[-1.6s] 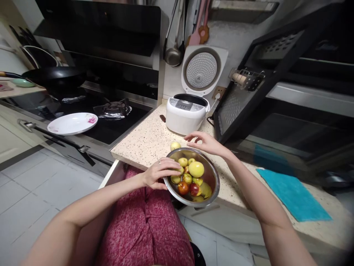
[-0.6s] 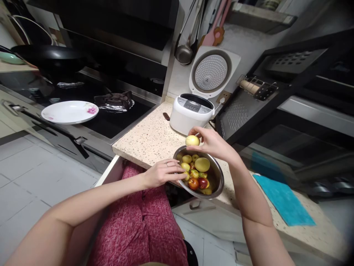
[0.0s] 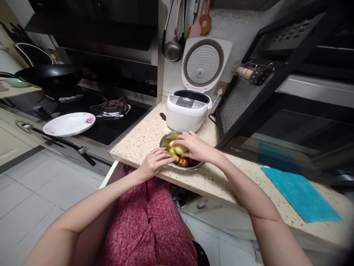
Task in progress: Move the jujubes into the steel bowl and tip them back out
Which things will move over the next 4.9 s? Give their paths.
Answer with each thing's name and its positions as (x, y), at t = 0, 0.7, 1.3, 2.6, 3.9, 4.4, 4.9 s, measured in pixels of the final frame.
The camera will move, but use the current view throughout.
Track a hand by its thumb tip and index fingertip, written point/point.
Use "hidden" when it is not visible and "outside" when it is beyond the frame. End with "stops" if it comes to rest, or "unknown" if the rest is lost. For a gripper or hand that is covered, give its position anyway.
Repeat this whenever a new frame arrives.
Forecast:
steel bowl: (181, 151) (183, 150) (183, 151) (185, 147) (195, 144) (201, 142) (208, 140)
large pale yellow jujube: (180, 149) (181, 151) (181, 151) (168, 150) (173, 149) stops
large pale yellow-green jujube: (198, 167) (198, 167) (198, 167) (198, 167) (174, 141) (177, 141) (178, 140)
left hand: (169, 163)/(178, 159) (170, 165)/(178, 160) (170, 165)/(177, 160) (178, 164)/(177, 135) (182, 160)/(178, 130) (182, 162)/(178, 130) (181, 155)/(176, 129)
right hand: (181, 153)/(173, 149) (195, 135)/(190, 130) (198, 147)/(209, 148) unknown

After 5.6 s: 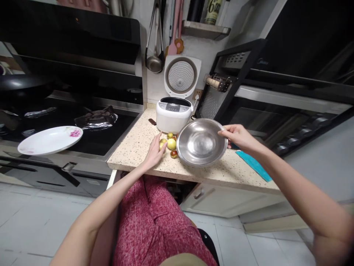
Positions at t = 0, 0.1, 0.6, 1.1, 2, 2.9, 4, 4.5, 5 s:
steel bowl: (202, 143) (196, 154) (187, 173) (182, 175) hidden (173, 168) (176, 168) (175, 172) (174, 170)
mottled yellow and brown jujube: hidden hidden hidden hidden hidden (184, 152) (197, 161) stops
round red-brown jujube: (174, 154) (174, 154) (174, 154) (174, 154) (174, 154) (174, 154) (174, 154) (199, 149) (198, 154)
left hand: (168, 143)/(163, 132) (165, 142)/(162, 132) (165, 160)/(174, 156) (170, 204)/(172, 182) unknown
right hand: (213, 135)/(223, 140) (210, 143)/(218, 148) (199, 160)/(207, 165) (192, 155)/(199, 161) (176, 158)/(169, 153) (177, 163)/(172, 155) (188, 141)/(185, 141) (190, 154)/(188, 154) (193, 162)/(188, 158)

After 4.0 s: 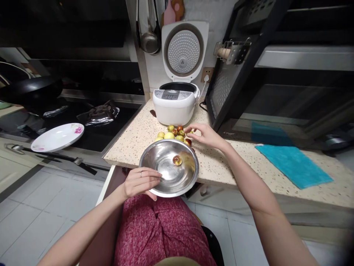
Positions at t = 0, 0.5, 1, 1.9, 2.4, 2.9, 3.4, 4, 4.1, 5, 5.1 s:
steel bowl: (169, 168) (168, 172) (167, 170) (177, 173) stops
round red-brown jujube: (188, 143) (191, 147) (193, 152) (175, 158) (174, 163) stops
green jujube: (189, 134) (189, 134) (189, 134) (189, 134) (189, 134) (189, 134) (189, 134) (184, 132) (181, 135) (176, 156) (176, 156)
left hand: (159, 202)/(160, 184) (158, 210)/(158, 189) (156, 207)/(156, 187) (165, 205)/(168, 186) (160, 191)/(164, 178) stops
right hand: (187, 135)/(184, 135) (190, 150)/(187, 150) (194, 160)/(188, 155) (175, 166)/(169, 161) (175, 167)/(169, 166) (190, 130)/(183, 130) (190, 135)/(186, 132) (183, 135)/(179, 129) (180, 139)/(176, 133) (176, 160)/(170, 158) (175, 161)/(171, 158)

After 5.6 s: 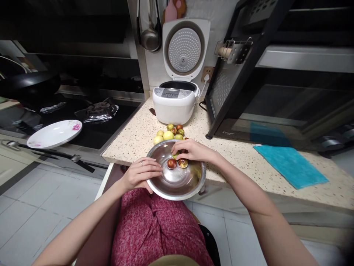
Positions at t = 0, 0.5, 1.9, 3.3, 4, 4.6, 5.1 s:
round yellow jujube: (179, 137) (179, 137) (177, 145) (174, 176) stops
right hand: (174, 158)/(173, 157) (184, 134)/(178, 134) (179, 152)/(171, 143) (177, 160)/(174, 160) (186, 136)/(178, 132) (184, 138)/(180, 133) (188, 139)/(183, 134)

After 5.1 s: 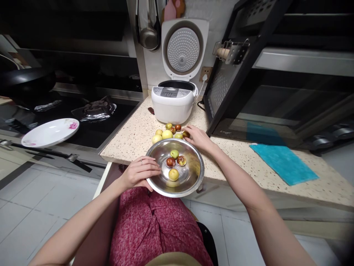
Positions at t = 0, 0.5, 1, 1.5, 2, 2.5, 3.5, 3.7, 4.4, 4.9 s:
brown-speckled yellow jujube: (185, 134) (176, 136) (170, 148) (169, 155) stops
oval yellow-green jujube: (179, 136) (179, 136) (179, 136) (179, 136) (178, 134) (179, 135) (175, 134) (166, 154) (162, 157) (162, 165)
right hand: (186, 138)/(182, 133) (177, 141)/(176, 136) (172, 154)/(168, 150) (172, 157)/(170, 156) (179, 135)/(176, 135) (183, 133)/(178, 131) (178, 140)/(173, 132) (169, 159)/(160, 153) (165, 162)/(158, 157) (183, 124)/(178, 123)

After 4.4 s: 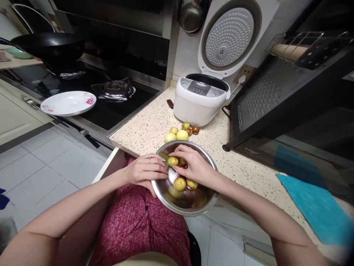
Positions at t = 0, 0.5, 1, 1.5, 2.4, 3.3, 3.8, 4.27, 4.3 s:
oval yellow-green jujube: (173, 161) (172, 172) stops
dark red jujube: (195, 130) (195, 130) (195, 130) (197, 135) (197, 135) (178, 161) stops
right hand: (174, 166)/(167, 158) (205, 128)/(199, 126) (200, 138)/(194, 129) (197, 138)/(194, 133) (195, 141)/(195, 132) (180, 167)/(171, 160) (184, 157)/(176, 154) (203, 134)/(195, 131) (202, 135)/(194, 131)

